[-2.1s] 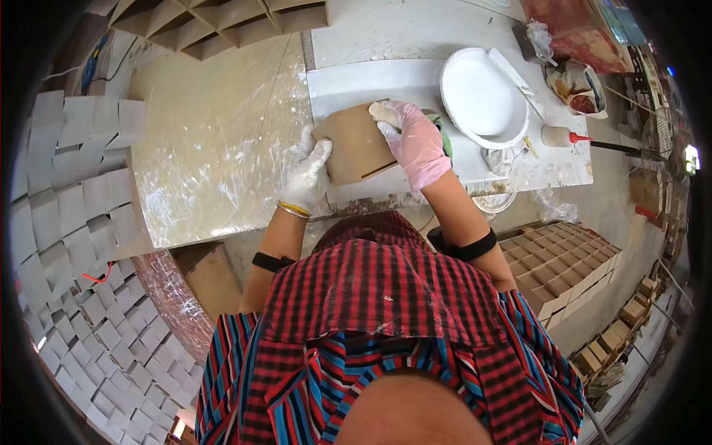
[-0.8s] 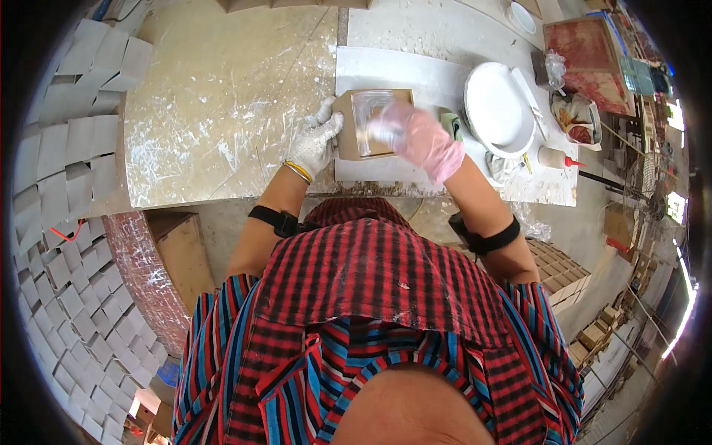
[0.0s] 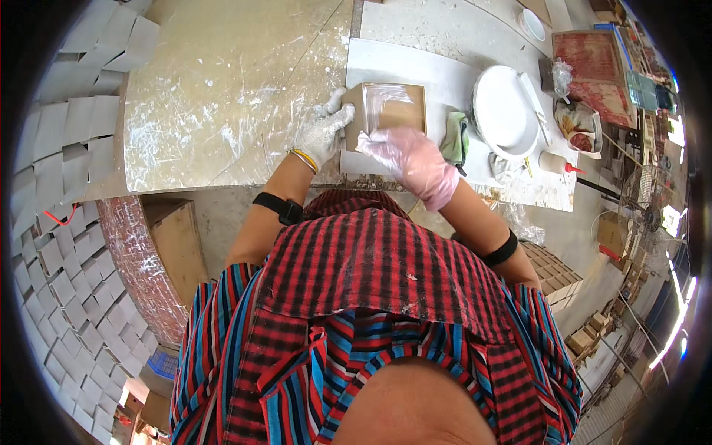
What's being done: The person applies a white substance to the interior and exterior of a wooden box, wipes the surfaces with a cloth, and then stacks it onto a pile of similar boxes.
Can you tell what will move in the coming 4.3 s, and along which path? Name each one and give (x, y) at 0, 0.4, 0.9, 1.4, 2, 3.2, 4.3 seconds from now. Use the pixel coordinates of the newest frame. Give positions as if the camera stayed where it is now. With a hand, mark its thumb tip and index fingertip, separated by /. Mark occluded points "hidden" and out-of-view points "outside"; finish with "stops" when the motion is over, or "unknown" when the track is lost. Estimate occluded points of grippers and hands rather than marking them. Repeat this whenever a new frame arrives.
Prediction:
small beige applicator pad: (367, 144) (377, 137) (415, 130) (417, 94) (419, 96) (399, 78) (375, 112)
right hand: (379, 154)/(368, 147) (390, 144)/(375, 131) (422, 132)/(420, 130) (426, 93)/(425, 93) (419, 95)/(421, 93) (392, 83)/(394, 73) (382, 120)/(376, 109)

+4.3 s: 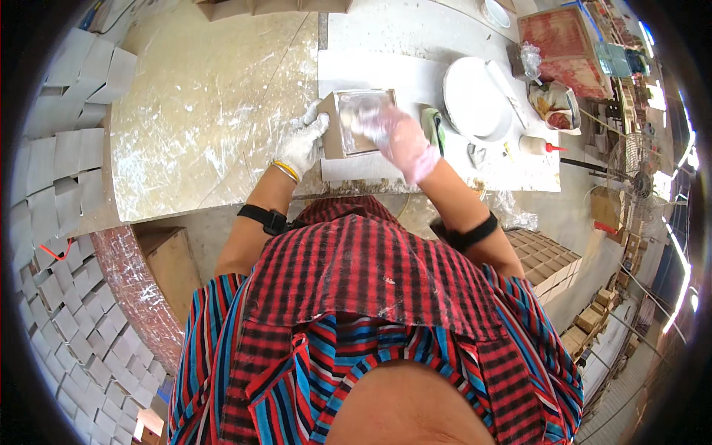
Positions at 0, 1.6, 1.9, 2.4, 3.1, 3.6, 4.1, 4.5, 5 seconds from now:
small beige applicator pad: (352, 118) (393, 140) (389, 104) (385, 146) (369, 88) (395, 98) (358, 143) (407, 148) (353, 159)
right hand: (358, 125)/(352, 115) (397, 140)/(393, 132) (392, 111)/(394, 105) (394, 132)/(386, 123) (385, 92)/(375, 84) (400, 109)/(400, 98) (375, 153)/(368, 144) (418, 153)/(402, 141) (368, 154)/(353, 148)

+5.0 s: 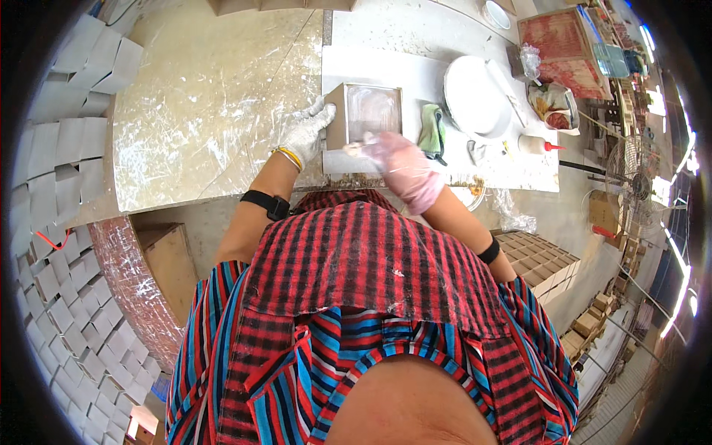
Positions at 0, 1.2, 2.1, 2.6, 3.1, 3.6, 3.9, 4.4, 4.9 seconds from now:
open wooden box: (364, 115) (364, 117) (356, 119) (360, 116) (354, 123) (346, 125) (338, 127) (341, 127) (365, 109)
small beige applicator pad: (356, 149) (400, 96) (352, 95) (360, 124) (423, 54) (423, 54) (423, 54) (416, 52) (427, 73)
green cloth: (432, 132) (432, 132) (432, 132) (432, 132) (432, 132) (432, 132) (437, 114) (409, 72) (450, 117)
left hand: (332, 110)/(327, 100) (329, 108)/(331, 100) (328, 112)/(329, 102) (328, 113)/(329, 102) (322, 115)/(324, 106) (314, 116)/(319, 107) (306, 119)/(313, 112) (305, 110)/(309, 102) (360, 104)/(357, 90)
right hand: (370, 145)/(355, 139) (412, 108)/(402, 91) (355, 115)/(347, 96) (384, 126)/(375, 111) (416, 120)/(419, 95) (416, 149)/(444, 127) (411, 128)/(429, 110) (394, 93)/(406, 68) (429, 122)/(431, 105)

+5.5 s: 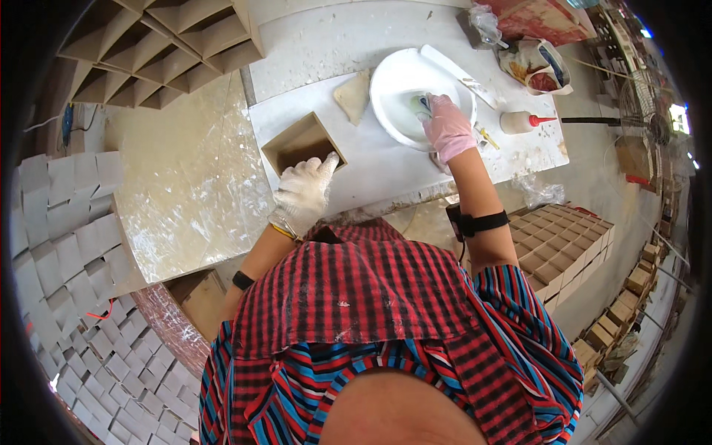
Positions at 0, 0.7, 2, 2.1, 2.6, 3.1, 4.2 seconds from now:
green cloth: (423, 107) (445, 118) (291, 209) (306, 194) (323, 173) (280, 217) (309, 109)
left hand: (326, 182)/(330, 156) (307, 197)/(260, 145) (311, 192)/(274, 147) (310, 188)/(279, 145) (316, 191)/(277, 144) (311, 190)/(277, 151) (299, 162)/(268, 142)
right hand: (423, 116)/(429, 100) (444, 105)/(432, 103) (329, 188)/(299, 171) (352, 170)/(322, 153) (372, 160)/(344, 131) (320, 193)/(305, 184) (339, 105)/(320, 87)

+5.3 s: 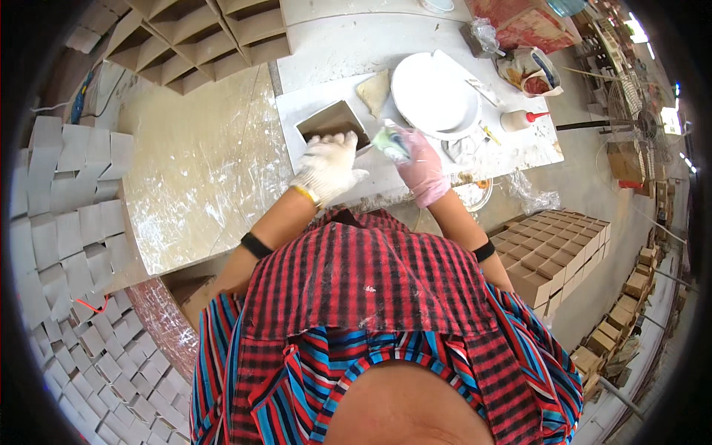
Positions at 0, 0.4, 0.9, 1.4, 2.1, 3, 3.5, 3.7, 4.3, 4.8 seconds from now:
open wooden box: (332, 128) (338, 130) (328, 120) (334, 113) (327, 82) (300, 73) (301, 84) (300, 69) (305, 82) (307, 99)
green cloth: (390, 141) (424, 140) (384, 112) (397, 124) (390, 77) (334, 68) (423, 22) (367, 74) (386, 65) (367, 135)
left hand: (360, 169)/(349, 139) (348, 128)/(355, 118) (274, 99)/(312, 88) (298, 105)/(324, 96) (277, 66)/(322, 45) (248, 69)/(291, 44) (240, 77)/(281, 53) (243, 63)/(286, 39) (243, 78)/(279, 58) (253, 77)/(314, 63)
right hand: (391, 152)/(391, 127) (418, 137)/(424, 123) (382, 112)/(399, 93) (390, 123)/(398, 107) (379, 97)/(400, 52) (336, 79)/(346, 33) (404, 48)/outside (364, 103)/(359, 52) (360, 113)/(351, 50) (375, 128)/(352, 90)

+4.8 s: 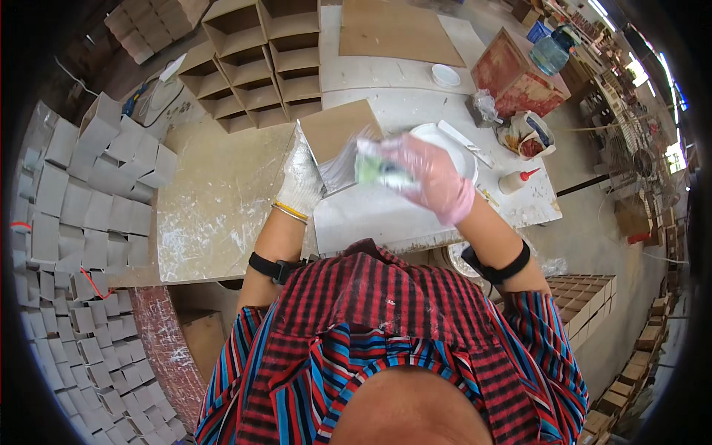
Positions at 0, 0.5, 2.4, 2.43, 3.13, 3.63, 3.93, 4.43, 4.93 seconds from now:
open wooden box: (339, 145) (357, 162) (359, 167) (360, 167) (356, 170) (358, 174) (347, 162) (341, 169) (347, 167)
green cloth: (378, 167) (382, 108) (344, 134) (348, 114) (360, 122) (334, 135) (337, 207) (357, 142) (389, 134)
left hand: (305, 120)/(347, 120) (312, 133)/(342, 133) (322, 136)/(343, 132) (322, 137)/(343, 133) (313, 129)/(340, 136) (324, 134)/(346, 136) (320, 130)/(350, 132) (295, 125)/(320, 129) (294, 129)/(320, 127)
right hand: (384, 164)/(371, 134) (381, 131)/(378, 103) (344, 150)/(330, 113) (345, 147)/(332, 111) (360, 156)/(341, 122) (346, 154)/(335, 119) (343, 203)/(319, 180) (359, 174)/(344, 134) (380, 168)/(383, 126)

